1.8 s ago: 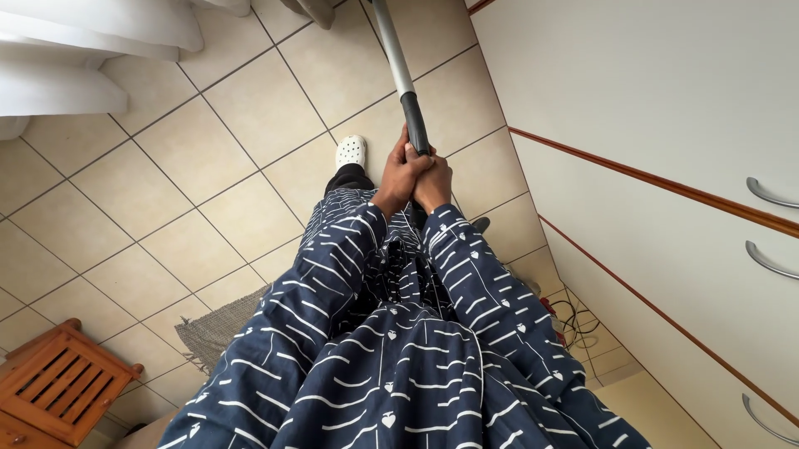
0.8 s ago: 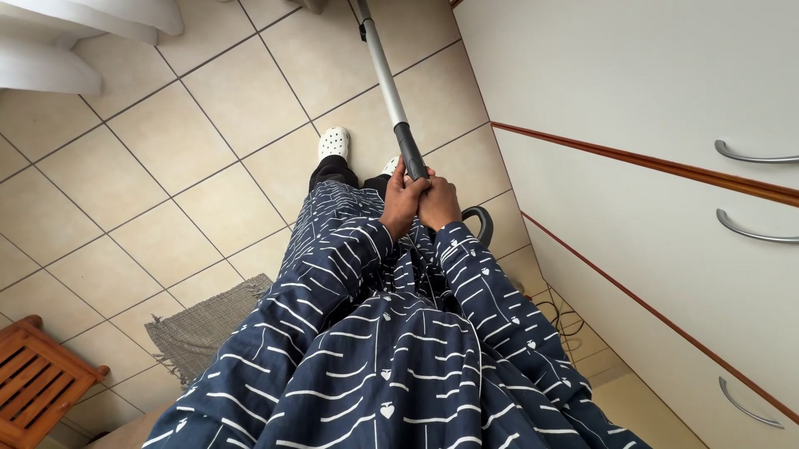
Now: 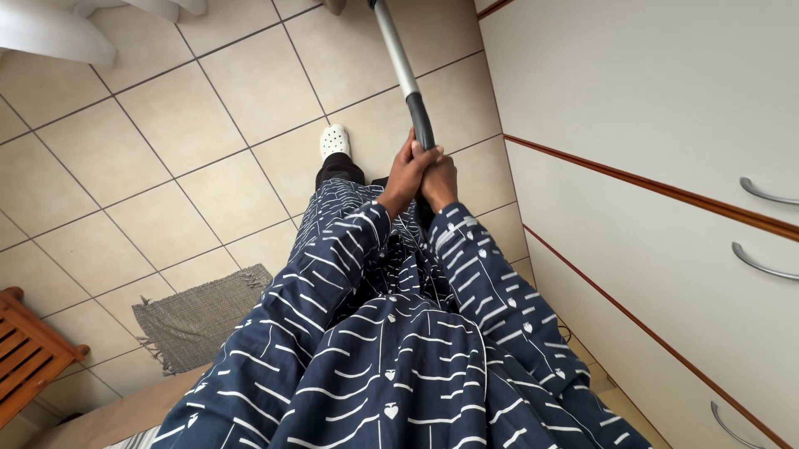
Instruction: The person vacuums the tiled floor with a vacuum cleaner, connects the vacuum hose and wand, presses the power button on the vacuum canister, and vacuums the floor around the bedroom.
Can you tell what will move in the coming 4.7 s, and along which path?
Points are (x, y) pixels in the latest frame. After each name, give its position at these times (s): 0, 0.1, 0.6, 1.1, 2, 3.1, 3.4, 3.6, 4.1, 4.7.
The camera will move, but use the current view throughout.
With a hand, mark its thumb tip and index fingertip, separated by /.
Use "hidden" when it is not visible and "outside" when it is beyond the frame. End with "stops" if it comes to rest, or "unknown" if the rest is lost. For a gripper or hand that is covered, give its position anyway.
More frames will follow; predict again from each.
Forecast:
silver vacuum wand with black handle and hose: (404, 75) (397, 57) (357, 51) (312, 66) (382, 53) (344, 93) (323, 66) (290, 83) (220, 76) (300, 67)
left hand: (440, 152)/(430, 128) (431, 133)/(422, 112) (392, 117)/(395, 116) (360, 129)/(366, 128) (415, 116)/(418, 116) (394, 147)/(401, 147) (373, 119)/(378, 119) (357, 137)/(364, 135) (290, 125)/(301, 123) (361, 124)/(369, 123)
right hand: (414, 145)/(417, 167) (406, 123)/(405, 144) (375, 126)/(394, 138) (345, 142)/(363, 152) (397, 126)/(408, 138) (384, 163)/(400, 169) (364, 132)/(379, 138) (337, 153)/(358, 158) (286, 137)/(303, 140) (349, 142)/(366, 145)

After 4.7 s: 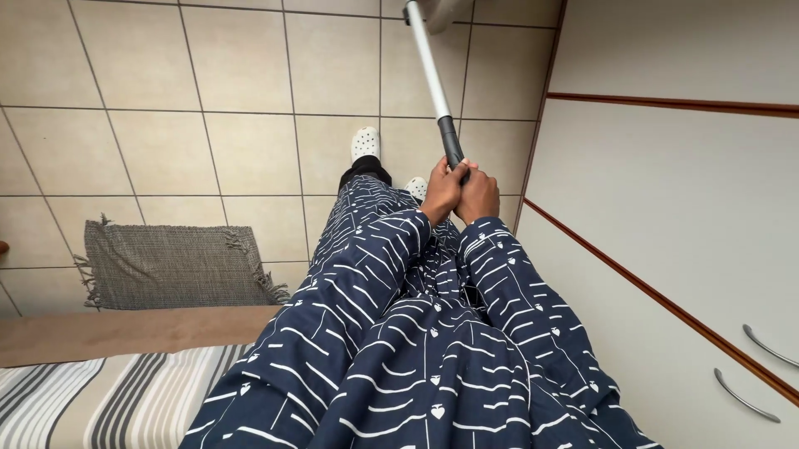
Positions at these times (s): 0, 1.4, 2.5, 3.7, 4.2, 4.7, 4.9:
silver vacuum wand with black handle and hose: (436, 91) (426, 95) (380, 94) (294, 70) (283, 83) (321, 104) (326, 107)
left hand: (464, 161)/(468, 161) (457, 159)/(460, 162) (421, 151)/(427, 153) (357, 132)/(364, 133) (355, 136)/(359, 139) (389, 170)/(391, 171) (400, 173)/(399, 176)
right hand: (453, 173)/(462, 180) (440, 169)/(450, 177) (411, 164)/(422, 174) (342, 149)/(364, 159) (340, 154)/(359, 161) (376, 186)/(392, 191) (382, 188)/(400, 191)

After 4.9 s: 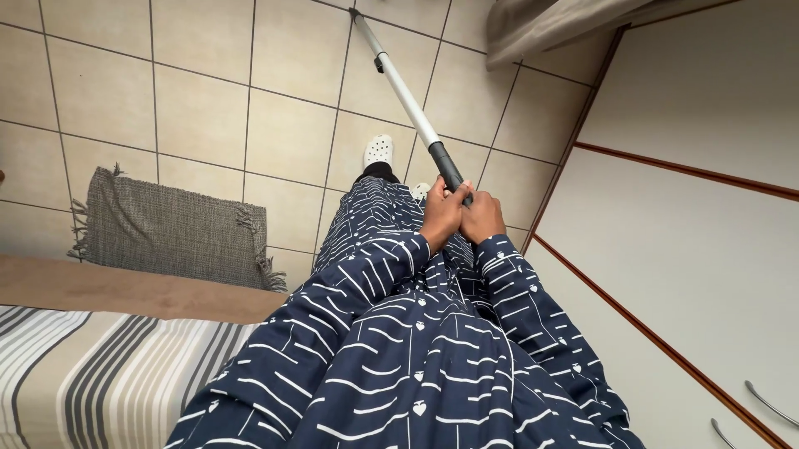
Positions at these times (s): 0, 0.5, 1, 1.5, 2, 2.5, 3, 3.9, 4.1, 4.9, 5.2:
silver vacuum wand with black handle and hose: (413, 110) (413, 131) (416, 121) (433, 139) (432, 143) (449, 136) (445, 150) (457, 186) (451, 191) (385, 232) (397, 242)
left hand: (468, 184)/(464, 187) (461, 205)/(462, 203) (463, 185)/(465, 185) (477, 210)/(475, 209) (476, 212)/(473, 213) (464, 194)/(483, 199) (484, 198)/(492, 195) (492, 224)/(498, 227) (486, 228)/(493, 231) (416, 275)/(427, 277) (420, 283)/(429, 288)
right hand: (449, 195)/(461, 202) (444, 217)/(455, 222) (451, 198)/(462, 207) (459, 220)/(468, 229) (461, 221)/(466, 228) (472, 200)/(471, 220) (483, 220)/(490, 192) (494, 257)/(499, 228) (488, 258)/(495, 231) (410, 310)/(420, 280) (412, 317)/(425, 290)

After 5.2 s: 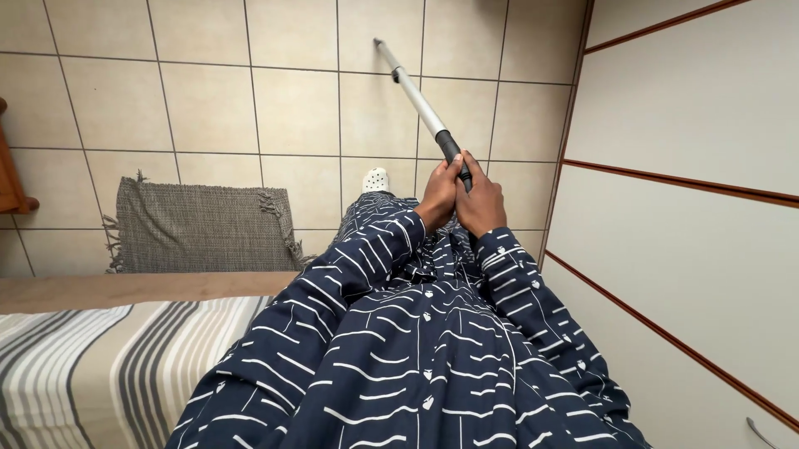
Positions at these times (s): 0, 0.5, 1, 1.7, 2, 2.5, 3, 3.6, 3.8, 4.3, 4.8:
silver vacuum wand with black handle and hose: (424, 109) (471, 128) (497, 146) (508, 170) (493, 172) (500, 172) (504, 145) (481, 120) (483, 112) (488, 112) (481, 142)
left hand: (457, 157)/(467, 165) (493, 179)/(502, 184) (514, 198)/(522, 204) (525, 220)/(531, 223) (521, 221)/(524, 223) (503, 217)/(513, 225) (509, 207)/(510, 200) (515, 203)/(492, 173) (516, 198)/(493, 174) (519, 207)/(497, 176) (519, 224)/(489, 190)
right hand: (457, 180)/(465, 151) (494, 200)/(503, 176) (512, 221)/(523, 195) (524, 242)/(532, 218) (520, 242)/(528, 220) (517, 248)/(525, 220) (504, 212)/(517, 192) (487, 186)/(502, 167) (491, 181)/(506, 163) (499, 175)/(512, 155) (504, 210)/(513, 189)

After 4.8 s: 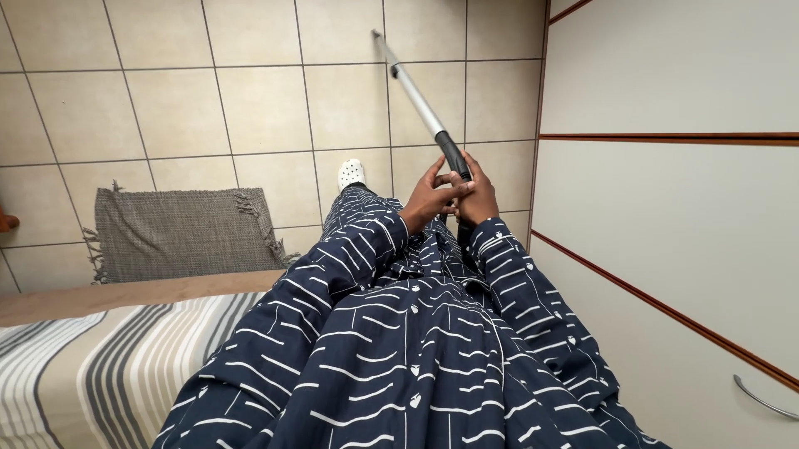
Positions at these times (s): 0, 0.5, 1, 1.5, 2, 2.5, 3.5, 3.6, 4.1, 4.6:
silver vacuum wand with black handle and hose: (423, 106) (413, 141) (421, 185) (418, 205) (402, 208) (393, 203) (387, 201) (383, 200) (322, 198) (290, 194)
left hand: (467, 186)/(441, 158) (458, 184)/(458, 182) (472, 205)/(471, 205) (472, 217)/(468, 216) (458, 216)/(455, 212) (447, 209)/(445, 208) (442, 203)/(441, 207) (437, 204)/(433, 206) (364, 206)/(384, 205) (333, 203)/(356, 200)
right hand: (453, 175)/(463, 154) (454, 207)/(455, 180) (475, 229)/(476, 206) (478, 243)/(473, 216) (464, 241)/(458, 216) (457, 238)/(450, 213) (451, 231)/(442, 209) (449, 229)/(439, 207) (387, 235)/(370, 213) (354, 227)/(334, 205)

